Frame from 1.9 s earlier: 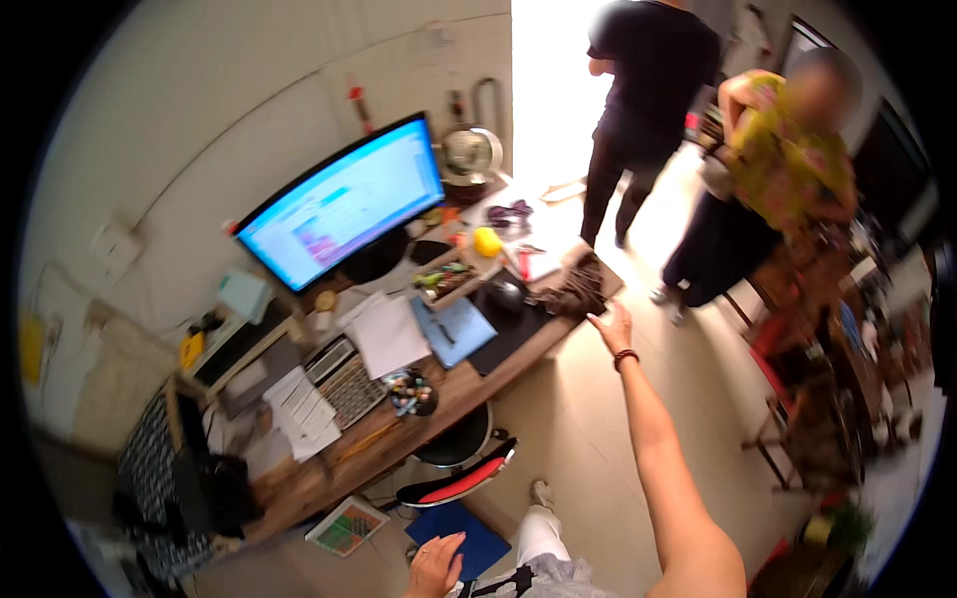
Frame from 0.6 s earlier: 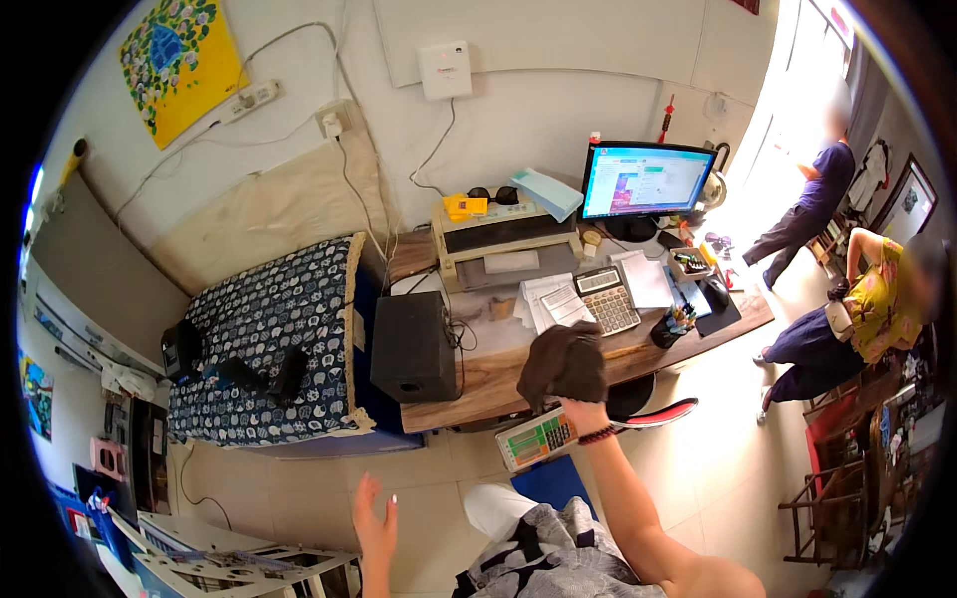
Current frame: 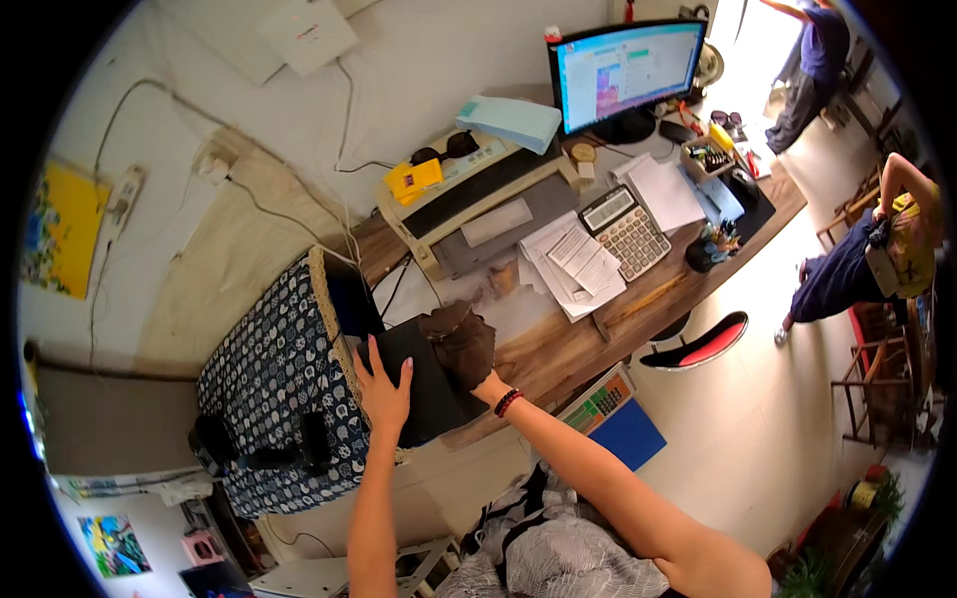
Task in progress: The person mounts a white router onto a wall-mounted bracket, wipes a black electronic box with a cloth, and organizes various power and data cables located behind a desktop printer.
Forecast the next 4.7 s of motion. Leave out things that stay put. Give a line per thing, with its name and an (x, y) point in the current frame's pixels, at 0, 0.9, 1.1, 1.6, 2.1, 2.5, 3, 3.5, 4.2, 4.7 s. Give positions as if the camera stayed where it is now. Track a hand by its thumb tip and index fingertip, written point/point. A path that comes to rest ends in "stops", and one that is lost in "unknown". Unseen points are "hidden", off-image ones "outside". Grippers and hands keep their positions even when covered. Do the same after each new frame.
brown cleaning cloth: (461, 342) (505, 348) (473, 333) (471, 332) (480, 334) (504, 335) (490, 339) (490, 327) (429, 317) (435, 356)
left hand: (409, 359)/(373, 335) (406, 363)/(373, 336) (408, 360)/(376, 334) (413, 359)/(377, 333) (412, 360)/(376, 333) (411, 361)/(375, 335) (409, 360)/(376, 333) (410, 359)/(376, 334) (368, 368)/(372, 344) (368, 366)/(396, 351)
right hand: (436, 343)/(434, 323) (467, 366)/(475, 339) (451, 342)/(460, 314) (460, 350)/(468, 326) (463, 332)/(464, 316) (476, 337)/(476, 320) (465, 341)/(470, 320) (471, 342)/(471, 317) (436, 352)/(426, 322) (421, 405)/(424, 398)

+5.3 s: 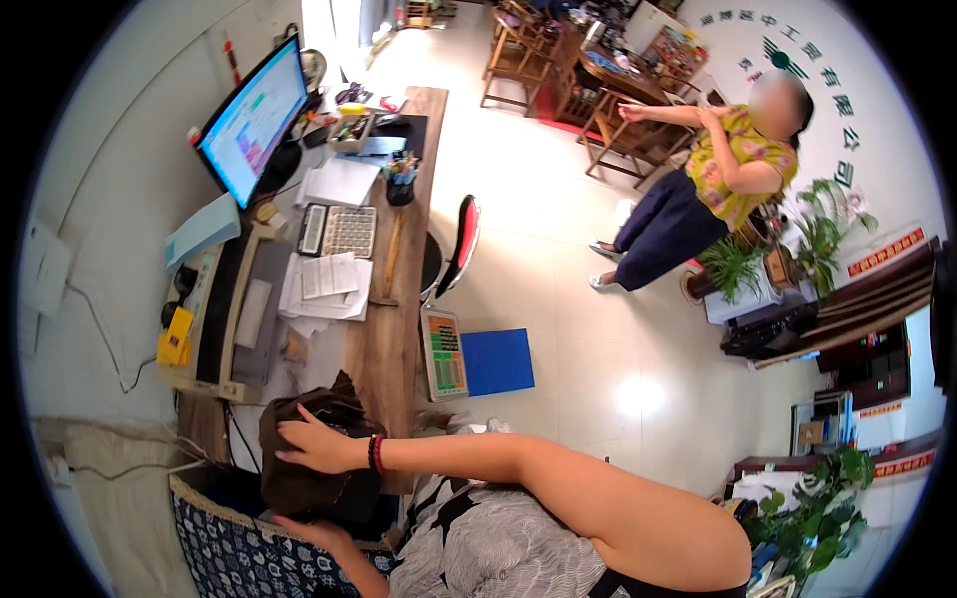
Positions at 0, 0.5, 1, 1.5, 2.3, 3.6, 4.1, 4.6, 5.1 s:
brown cleaning cloth: (307, 444) (297, 440) (434, 410) hidden hidden (457, 364) (465, 372) (474, 380) (458, 378)
left hand: (273, 517)/(276, 500) (266, 478)/(264, 441) (390, 465)/(374, 435) (421, 404)/(412, 376) (351, 397)/(326, 361) (343, 405)/(326, 369) (347, 400)/(328, 365) (329, 393)/(308, 360) (316, 394)/(293, 363)
right hand: (283, 456)/(284, 443) (317, 522)/(300, 495) (453, 395)/(446, 408) (476, 442)/(456, 370) (447, 406)/(426, 396) (472, 379)/(449, 368) (478, 388)/(454, 376) (477, 393)/(454, 360) (466, 390)/(443, 359)

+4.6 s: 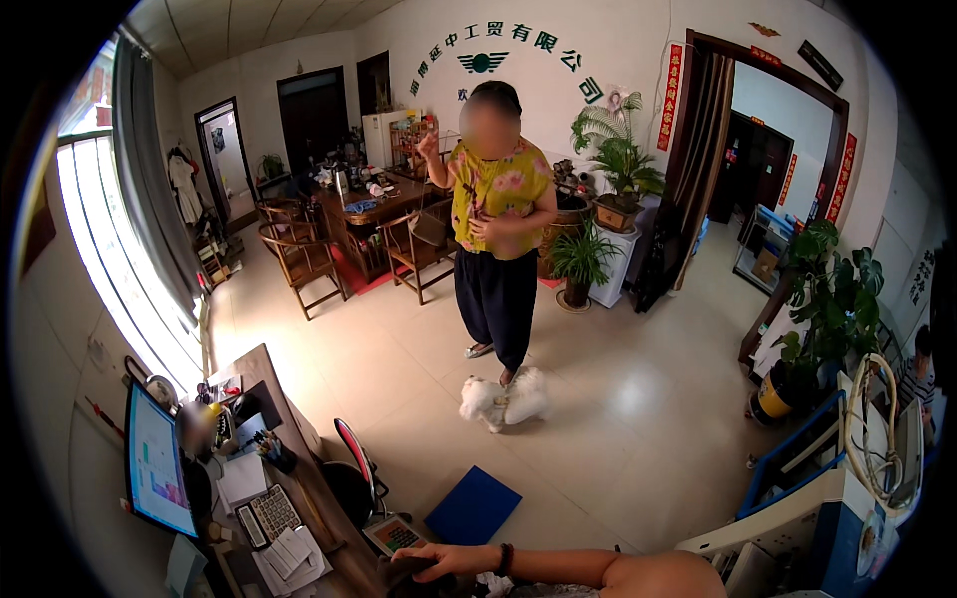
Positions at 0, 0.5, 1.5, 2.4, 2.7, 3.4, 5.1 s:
brown cleaning cloth: (407, 571) (397, 578) (390, 579) (389, 583) (389, 585) (395, 583) (384, 583)
right hand: (412, 581)/(386, 567) (406, 582)/(379, 571) (400, 581)/(374, 573) (398, 585)/(373, 577) (399, 586)/(374, 578) (402, 589)/(378, 581) (393, 589)/(370, 581)

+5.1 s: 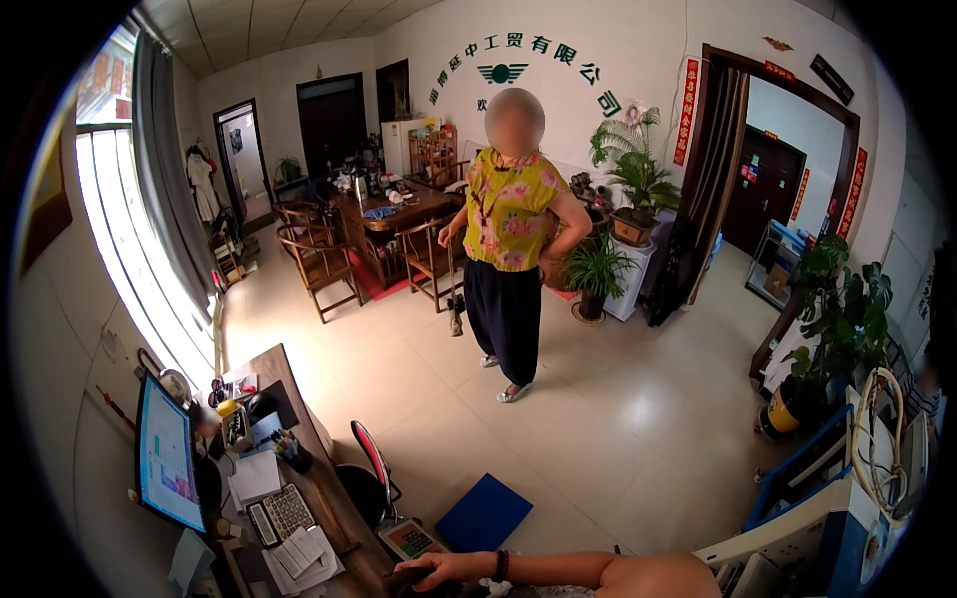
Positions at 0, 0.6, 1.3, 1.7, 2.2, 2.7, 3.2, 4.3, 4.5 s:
brown cleaning cloth: (407, 580) (406, 584) outside outside outside outside outside outside outside
right hand: (416, 586)/(392, 577) (418, 590)/(393, 579) outside outside outside outside outside outside outside

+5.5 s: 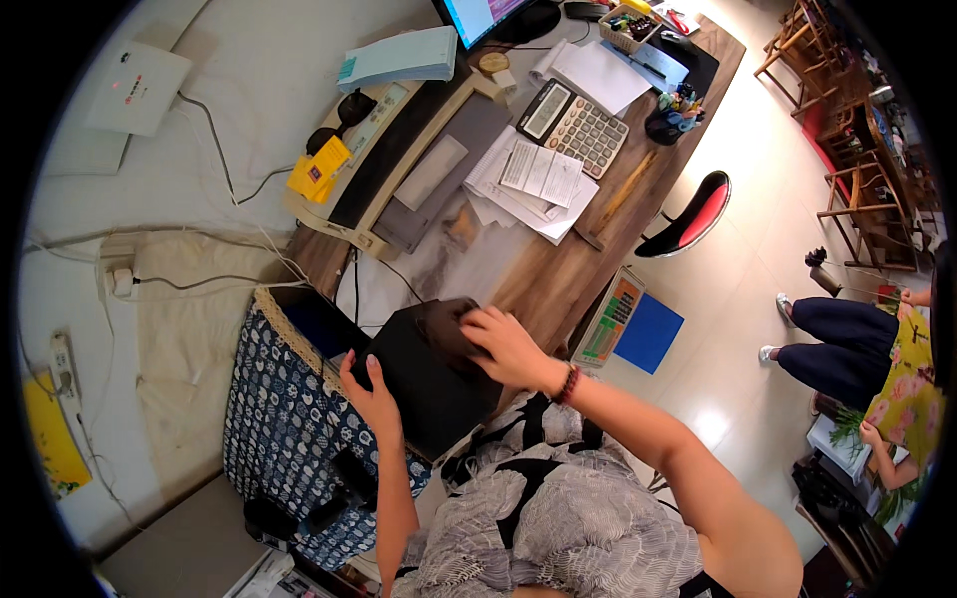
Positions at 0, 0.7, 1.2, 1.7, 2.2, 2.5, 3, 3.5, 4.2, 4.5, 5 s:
brown cleaning cloth: (452, 332) (433, 308) (486, 351) (449, 359) (473, 361) (478, 366) (466, 315) (446, 313) (509, 309) (511, 267) (513, 278)
left hand: (370, 357)/(352, 351) (374, 356)/(361, 353) (366, 359)/(355, 356) (360, 360)/(350, 359) (357, 364)/(349, 362) (354, 366)/(345, 364) (359, 365)/(351, 364) (361, 361)/(349, 360) (395, 332)/(370, 306) (444, 309)/(439, 296) (449, 308)/(437, 310)
right hand: (469, 352)/(459, 332) (449, 329)/(434, 317) (503, 365)/(500, 345) (470, 375)/(470, 358) (494, 374)/(494, 359) (493, 363)/(493, 348) (480, 333)/(480, 318) (456, 330)/(465, 307) (503, 296)/(521, 291) (511, 292)/(526, 283) (472, 329)/(472, 329)

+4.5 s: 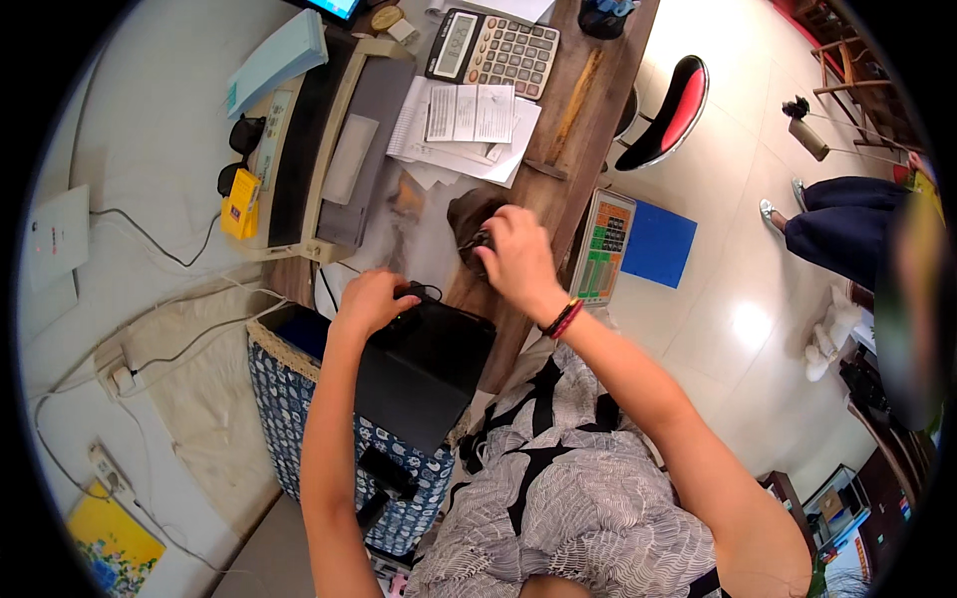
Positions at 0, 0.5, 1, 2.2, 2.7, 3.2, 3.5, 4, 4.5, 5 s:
thin black cable: (417, 296) (432, 293) (442, 303) (399, 273) (389, 236) (413, 207) (387, 214) (433, 231) (431, 246) (426, 254)
left hand: (408, 295)/(402, 282) (412, 293)/(403, 298) (401, 309)/(394, 314) (395, 330)/(390, 327) (424, 283)/(420, 284) (420, 270)/(424, 252) (399, 282)/(402, 270) (419, 295)/(416, 292) (422, 285)/(412, 293) (407, 279)/(417, 280)
right hand: (471, 258)/(488, 242) (448, 304)/(450, 302) (478, 313)/(482, 306) (390, 249)/(388, 244) (400, 215)/(385, 214) (440, 189)/(425, 167) (398, 192)/(384, 175) (466, 233)/(470, 198) (464, 250)/(460, 241) (459, 234)/(463, 220)

